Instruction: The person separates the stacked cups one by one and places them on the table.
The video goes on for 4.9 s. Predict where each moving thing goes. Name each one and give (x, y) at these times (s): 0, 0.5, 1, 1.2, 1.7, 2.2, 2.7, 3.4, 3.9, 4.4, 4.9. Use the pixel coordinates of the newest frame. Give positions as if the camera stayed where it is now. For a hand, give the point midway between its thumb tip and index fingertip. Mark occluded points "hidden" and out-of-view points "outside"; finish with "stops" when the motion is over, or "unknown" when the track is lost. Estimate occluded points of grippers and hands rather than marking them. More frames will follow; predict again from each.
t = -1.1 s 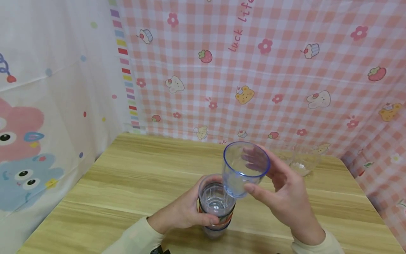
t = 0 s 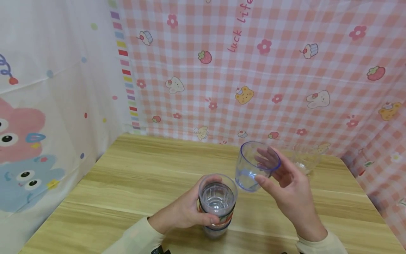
blue transparent cup: (256, 166) (256, 166) (255, 168) (255, 171) (256, 171) (257, 166) (256, 161) (257, 157) stops

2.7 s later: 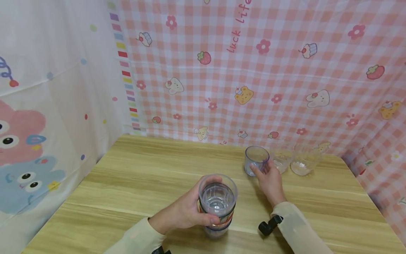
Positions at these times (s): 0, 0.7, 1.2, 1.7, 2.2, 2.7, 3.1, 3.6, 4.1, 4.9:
right hand: (253, 159) (253, 156) (258, 162) (261, 166) (258, 166) (251, 172) (247, 176) (239, 183) (231, 189) (221, 190)

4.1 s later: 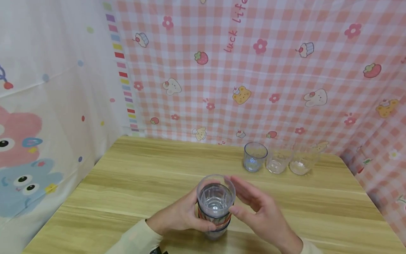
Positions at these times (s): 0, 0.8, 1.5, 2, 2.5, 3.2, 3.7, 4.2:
clear faceted cup: (216, 198) (216, 198) (216, 197) (217, 194) (221, 186) (238, 175) (245, 170) (245, 171)
right hand: (229, 189) (219, 191) (219, 190) (220, 189) (226, 180) (242, 169) (249, 164) (246, 163)

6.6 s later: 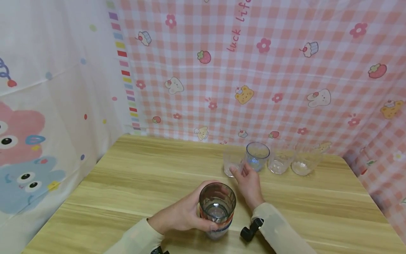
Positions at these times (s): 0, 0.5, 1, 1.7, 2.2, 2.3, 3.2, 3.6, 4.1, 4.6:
right hand: (234, 161) (232, 157) (230, 156) (236, 166) (233, 172) (231, 174) (228, 192) (221, 197) stops

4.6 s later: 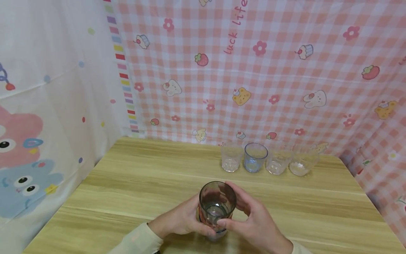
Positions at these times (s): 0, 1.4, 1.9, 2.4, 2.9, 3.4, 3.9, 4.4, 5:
smoky gray cup: (217, 202) (246, 191) (259, 188) (268, 187) (276, 186) (283, 185) (291, 182) (298, 181) (309, 181)
right hand: (220, 197) (249, 185) (260, 181) (267, 179) (275, 178) (282, 178) (291, 176) (296, 174) (310, 175)

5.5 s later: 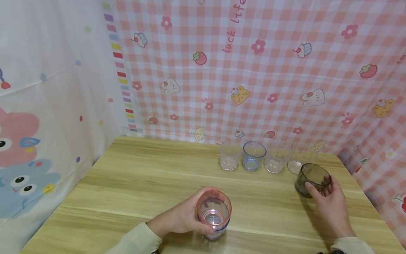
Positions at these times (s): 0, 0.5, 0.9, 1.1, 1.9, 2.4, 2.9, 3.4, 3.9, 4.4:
right hand: (313, 173) (319, 175) (321, 173) (318, 172) (295, 173) (276, 181) (254, 189) (241, 198) (230, 203) (222, 204)

